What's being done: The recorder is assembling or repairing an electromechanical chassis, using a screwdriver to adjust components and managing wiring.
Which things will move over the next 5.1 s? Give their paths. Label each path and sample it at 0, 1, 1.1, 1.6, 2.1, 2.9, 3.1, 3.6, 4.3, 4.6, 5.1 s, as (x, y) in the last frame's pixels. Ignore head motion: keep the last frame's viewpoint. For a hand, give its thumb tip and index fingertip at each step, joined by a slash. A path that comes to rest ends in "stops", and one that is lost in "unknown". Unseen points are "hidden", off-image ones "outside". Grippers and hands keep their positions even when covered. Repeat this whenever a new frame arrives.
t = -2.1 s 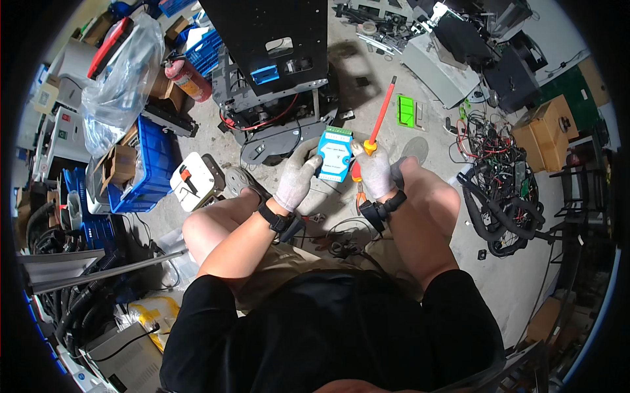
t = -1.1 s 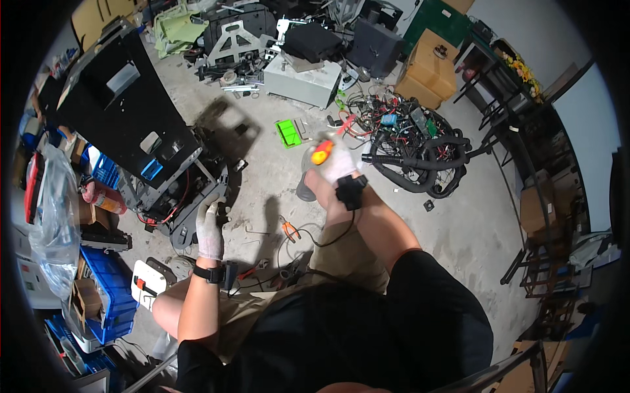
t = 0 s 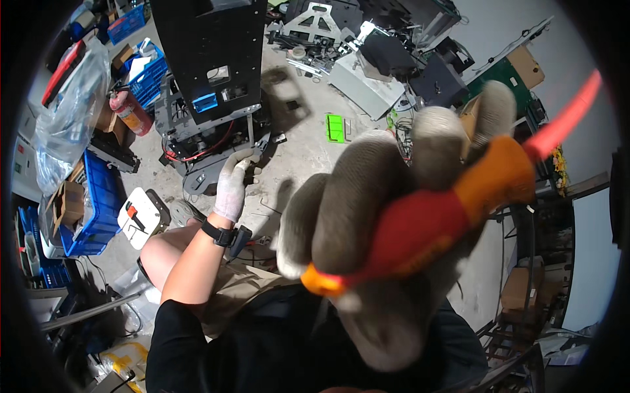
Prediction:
red and yellow screwdriver: (482, 187) (494, 179) (473, 123) hidden (323, 82) (259, 132) (261, 126) (252, 140) (255, 145) (271, 140) (275, 111)
left hand: (246, 160)/(254, 154) (250, 160)/(258, 154) (249, 161)/(258, 154) (256, 165)/(262, 156) (244, 143)/(254, 136) (205, 100)/(217, 108) (203, 101)/(214, 105) (187, 118)/(215, 110) (214, 112)/(224, 105) (216, 112)/(219, 111) (219, 98)/(224, 104)
right hand: (352, 247)/(445, 106) (381, 208)/(410, 83) (403, 156)/(413, 34) outside (310, 105)/(311, 88) (261, 144)/(255, 141) (261, 141)/(256, 135) (256, 156)/(250, 151) (260, 160)/(253, 155) (261, 161)/(259, 156) (261, 119)/(260, 125)

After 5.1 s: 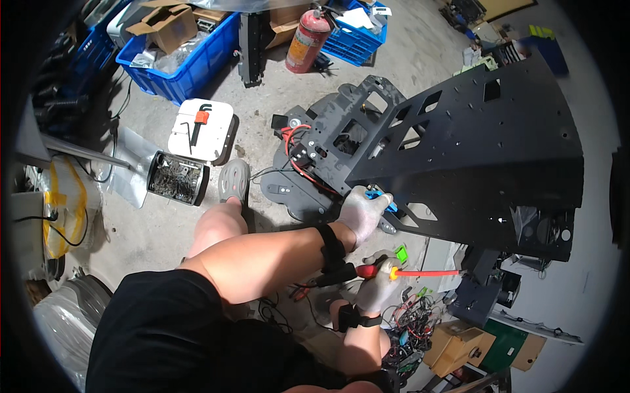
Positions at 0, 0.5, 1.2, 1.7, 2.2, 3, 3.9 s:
red and yellow screwdriver: (402, 273) (439, 278) (367, 265) (402, 241) (395, 220) (400, 226) (402, 243)
left hand: (389, 197)/(383, 199) (370, 185)/(380, 196) (365, 193)/(389, 209) (364, 195)/(386, 202) (371, 197)/(392, 209) (377, 203)/(396, 212) (378, 207)/(398, 218)
right hand: (387, 261)/(380, 262) (436, 262)/(441, 255) (360, 254)/(360, 255) (391, 226)/(401, 223) (382, 204)/(396, 219) (387, 210)/(403, 225) (392, 227)/(407, 231)

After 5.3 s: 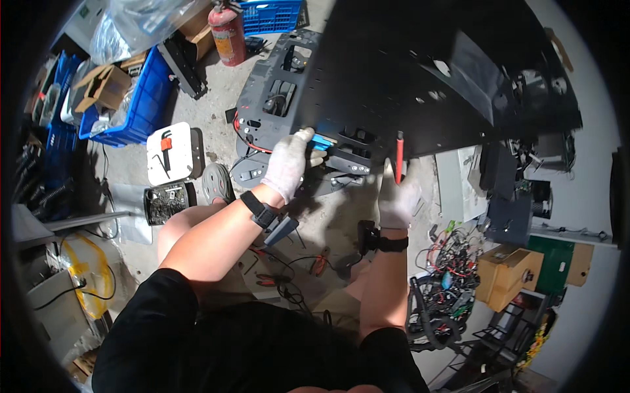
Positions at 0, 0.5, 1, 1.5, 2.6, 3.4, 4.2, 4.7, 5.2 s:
red and yellow screwdriver: (399, 179) (389, 199) (293, 259) (287, 267) stops
thin metal hex key: hidden hidden (288, 236) hidden (286, 221) (330, 155) hidden hidden hidden
left hand: (307, 129)/(317, 138) (295, 136)/(305, 140) (253, 140)/(266, 136) (249, 131)/(269, 127) (289, 147)/(291, 147) (335, 157)/(339, 158) (317, 150)/(316, 152) (311, 175)/(310, 152) (325, 191)/(326, 183)
right hand: (388, 171)/(406, 155) (373, 185)/(374, 189) (294, 265)/(296, 263) (303, 238)/(306, 237) (289, 208)/(284, 216) (315, 197)/(315, 197) (302, 240)/(306, 226) (310, 239)/(316, 236) (336, 199)/(335, 189)

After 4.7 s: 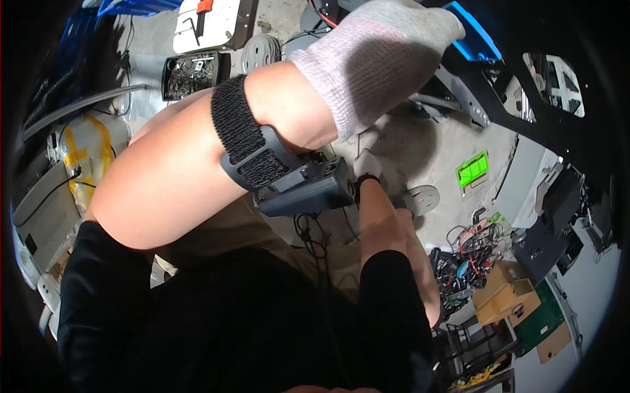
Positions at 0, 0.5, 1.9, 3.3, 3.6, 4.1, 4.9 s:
long metal hex key: (358, 145) hidden (454, 89) (447, 68) (454, 72) (448, 68) (471, 110)
left hand: (442, 89)/(450, 50) (434, 123)/(436, 110) (472, 99)/(461, 102) (461, 80)/(450, 88) (464, 78)/(453, 91) (460, 76)/(457, 94) (487, 89)/(467, 86)
right hand: (355, 158)/(362, 157) (420, 132)/(422, 119) (432, 143)/(419, 149) (390, 103)/(380, 99) (392, 116)/(390, 114) (385, 119)/(388, 117) (501, 137)/(487, 131)

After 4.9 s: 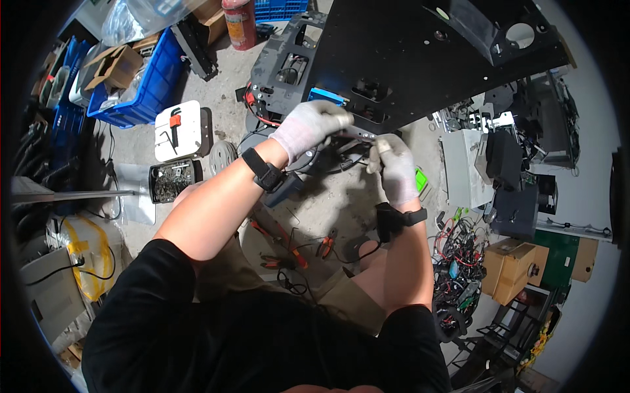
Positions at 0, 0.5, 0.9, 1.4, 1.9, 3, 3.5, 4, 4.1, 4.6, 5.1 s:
long metal hex key: (360, 137) (357, 132) (356, 133) (354, 132) (349, 132) (348, 130) (376, 121) (298, 98) (299, 107) (368, 127) (314, 112)
left hand: (350, 119)/(344, 124) (353, 122)/(358, 124) (350, 122)/(354, 125) (345, 116)/(342, 121) (342, 116)/(341, 121) (349, 114)/(343, 123) (347, 107)/(364, 113) (303, 101)/(310, 106) (301, 105)/(312, 110) (339, 126)/(344, 125) (292, 101)/(315, 109)
right hand: (380, 139)/(372, 142) (375, 146)/(366, 148) (368, 146)/(359, 146) (363, 139)/(355, 140) (358, 142)/(351, 143) (355, 124)/(341, 120) (368, 119)/(366, 117) (316, 114)/(318, 88) (313, 127)/(315, 99) (352, 140)/(375, 120) (312, 134)/(320, 109)

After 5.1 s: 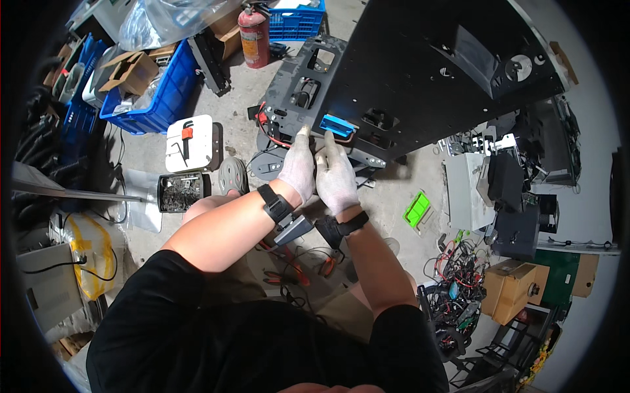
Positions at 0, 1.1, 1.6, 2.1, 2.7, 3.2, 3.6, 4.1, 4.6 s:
long metal hex key: (325, 137) (332, 140) (328, 135) (337, 145) (374, 139) (358, 202) (359, 198) (361, 192) hidden
left hand: (305, 125)/(326, 134) (308, 133)/(325, 134) (302, 127)/(329, 133) (317, 131)/(324, 134) (353, 138)/(362, 141) (343, 184)/(340, 185) (332, 226)/(339, 219) (349, 166)/(345, 170) (331, 134)/(322, 116)
right hand: (322, 157)/(330, 134) (328, 166)/(342, 140) (332, 164)/(340, 138) (326, 167)/(334, 140) (352, 161)/(363, 139) (361, 162)/(356, 166) (292, 173)/(286, 153) (349, 170)/(353, 151) (405, 162)/(429, 149)

